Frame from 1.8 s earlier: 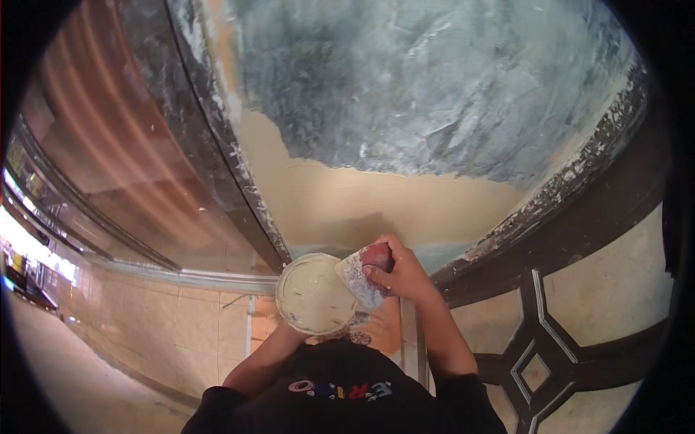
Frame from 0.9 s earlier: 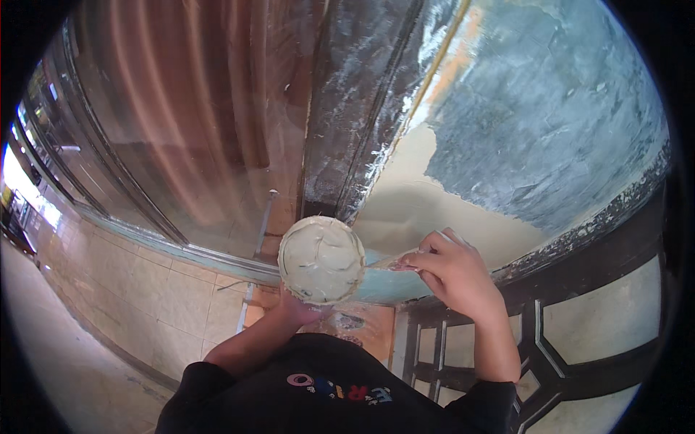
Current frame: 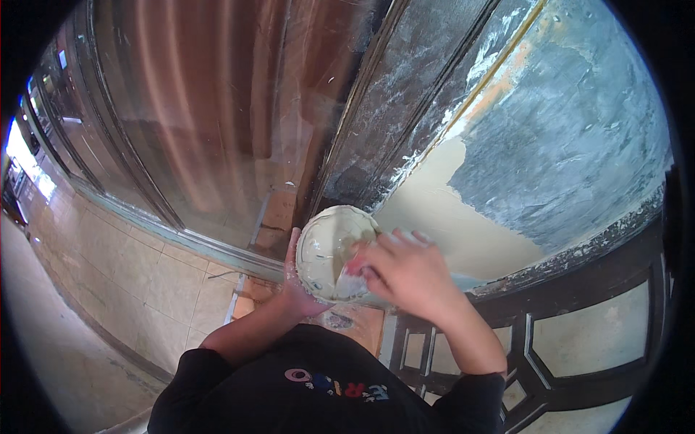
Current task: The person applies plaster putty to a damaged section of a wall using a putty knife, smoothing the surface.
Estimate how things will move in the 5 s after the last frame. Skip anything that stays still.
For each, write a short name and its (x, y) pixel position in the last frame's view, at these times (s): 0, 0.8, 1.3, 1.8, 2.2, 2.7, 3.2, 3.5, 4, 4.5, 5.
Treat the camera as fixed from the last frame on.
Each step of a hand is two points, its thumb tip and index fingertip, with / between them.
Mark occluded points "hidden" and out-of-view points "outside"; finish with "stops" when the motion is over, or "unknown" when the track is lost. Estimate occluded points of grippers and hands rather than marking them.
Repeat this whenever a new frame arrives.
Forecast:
round tub of putty: (339, 255) (331, 276) (317, 289) (303, 285) (310, 283) (313, 283) (313, 286) (313, 289) (313, 293) (304, 291) (322, 292)
red putty knife: (356, 271) (401, 285) (426, 250) (487, 195) (462, 192) (484, 174) (485, 169) (522, 151) (391, 223) (493, 263) (453, 235)
left hand: (291, 230)/(343, 223) (287, 256)/(335, 246) (274, 273)/(319, 264) (262, 263)/(307, 256) (269, 259)/(316, 254) (277, 262)/(318, 256) unknown
right hand: (377, 277)/(366, 254) (407, 287)/(414, 284) (441, 254)/(446, 252) (505, 202)/(511, 191) (488, 199)/(493, 184) (499, 182)/(501, 168) (499, 175)/(504, 161) (542, 159)/(552, 154) (397, 227)/(401, 223) (495, 263)/(498, 264) (459, 235)/(461, 233)

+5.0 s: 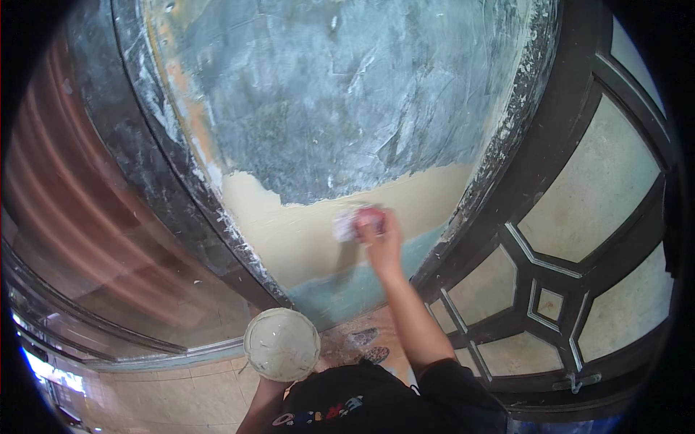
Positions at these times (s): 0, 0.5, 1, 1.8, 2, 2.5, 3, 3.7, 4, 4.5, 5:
round tub of putty: (281, 344) (312, 336) (321, 342) (326, 340) (334, 329) (330, 331) (337, 327) (332, 327) (315, 331) (296, 330) (274, 332)
red putty knife: (358, 222) (394, 238) (443, 208) (408, 231) (334, 252) (442, 232) (426, 221) (378, 242) (410, 224) (393, 223) (381, 274)
left hand: (306, 365)/(287, 331) (333, 355)/(316, 321) (349, 352)/(330, 319) (345, 351)/(329, 319) (342, 344)/(334, 314) (346, 350)/(334, 319) (355, 349)/(342, 316) (353, 346)/(334, 312) (328, 345)/(315, 312) (287, 332)/(296, 311) (261, 336)/(279, 316)
right hand: (363, 218)/(366, 214) (402, 235)/(402, 232) (448, 207)/(448, 205) (418, 230)/(418, 225) (349, 251)/(348, 250) (454, 232)/(450, 230) (436, 224)/(438, 222) (387, 237)/(391, 232) (417, 219)/(422, 217) (403, 216)/(409, 214) (387, 273)/(390, 269)

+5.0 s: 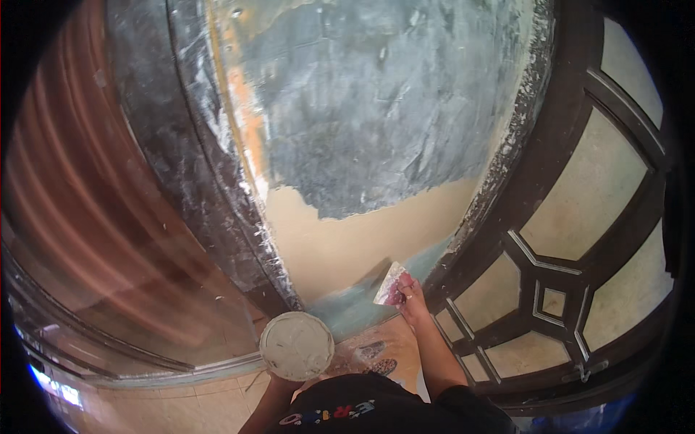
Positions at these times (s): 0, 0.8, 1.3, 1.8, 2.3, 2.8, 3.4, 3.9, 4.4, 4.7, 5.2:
round tub of putty: (296, 346) (279, 336) (265, 342) (273, 336) (296, 332) (318, 335) (308, 336) (305, 340) (316, 343) (315, 347) (310, 351)
red putty knife: (393, 285) (290, 330) (253, 320) (282, 291) (346, 285) (352, 213) (340, 218) (345, 190) (331, 188) (323, 192) (303, 176)
left hand: (284, 350)/(299, 330) (251, 333)/(279, 315) (230, 339)/(258, 317) (237, 333)/(267, 312) (270, 335)/(286, 310) (279, 331)/(306, 309) (272, 337)/(294, 315) (291, 342)/(301, 319) (317, 349)/(309, 323) (329, 352)/(306, 325) (288, 356)/(300, 330)
right hand: (399, 283)/(402, 280) (300, 319)/(286, 312) (256, 313)/(248, 306) (288, 281)/(284, 268) (362, 276)/(359, 272) (374, 205)/(372, 194) (367, 206)/(363, 196) (370, 177)/(364, 159) (356, 174)/(349, 157) (344, 183)/(332, 169) (328, 159)/(318, 139)

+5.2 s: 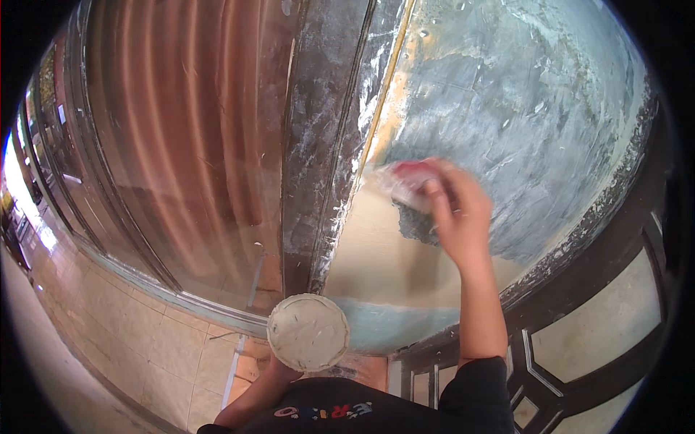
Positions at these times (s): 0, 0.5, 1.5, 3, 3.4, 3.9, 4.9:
red putty knife: (407, 183) (406, 172) (347, 283) (376, 224) (406, 186) (403, 181) (358, 290)
left hand: (287, 325)/(310, 311) (281, 322)/(307, 309) (312, 335)/(322, 315) (277, 315)/(303, 302) (278, 314)/(304, 301) (284, 312)/(307, 298) (279, 323)/(302, 308)
right hand: (432, 182)/(433, 162) (430, 168)/(429, 148) (364, 277)/(349, 258) (399, 224)/(399, 214) (429, 186)/(431, 177) (428, 182)/(429, 170) (377, 294)/(374, 287)

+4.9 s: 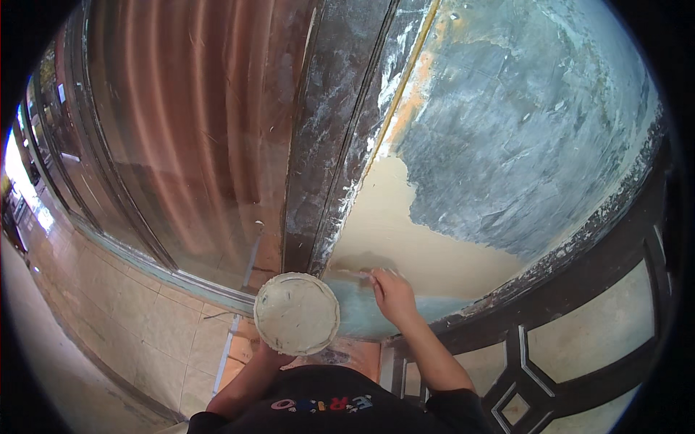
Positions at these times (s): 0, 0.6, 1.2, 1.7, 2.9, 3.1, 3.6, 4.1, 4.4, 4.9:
round tub of putty: (296, 314) (297, 314) (345, 333) hidden (359, 322) hidden hidden hidden hidden (348, 321)
red putty knife: (358, 276) (425, 220) (405, 322) (421, 313) (419, 310) (424, 304) (421, 284) (433, 229) (434, 229) (439, 228)
left hand: (276, 307)/(300, 291) (266, 318)/(290, 304) (340, 323)/(359, 309) unknown
right hand: (377, 280)/(374, 272) (452, 225)/(454, 220) (417, 313)/(408, 300) (425, 306)/(417, 295) (431, 307)/(430, 302) (435, 302)/(435, 296) (436, 283)/(434, 278) (449, 237)/(449, 229) (453, 235)/(452, 227) (464, 230)/(463, 223)

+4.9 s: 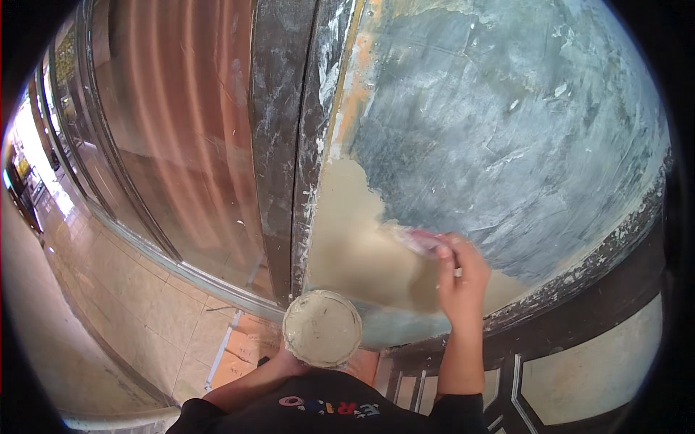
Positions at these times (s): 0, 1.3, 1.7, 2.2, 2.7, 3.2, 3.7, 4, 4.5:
round tub of putty: (323, 329) (308, 312) (311, 311) (351, 333) (369, 337) (357, 328) (347, 320) (345, 324) (314, 304)
red putty knife: (417, 241) (406, 245) (436, 235) (373, 313) (400, 326) (401, 316) (385, 313) (370, 315) (379, 312)
left hand: (307, 319)/(331, 313) (292, 298)/(317, 290) (300, 300)/(324, 293) (339, 320)/(357, 312) (351, 326)/(376, 320) (335, 316)/(361, 306) (331, 303)/(355, 298) (339, 308)/(357, 302) (290, 288)/(325, 285)
right hand: (447, 245)/(447, 238) (435, 253)/(436, 246) (462, 244)/(463, 237) (385, 302)/(377, 285) (412, 310)/(407, 292) (421, 314)/(417, 298) (400, 317)/(399, 297) (381, 318)/(381, 299) (391, 313)/(394, 308)

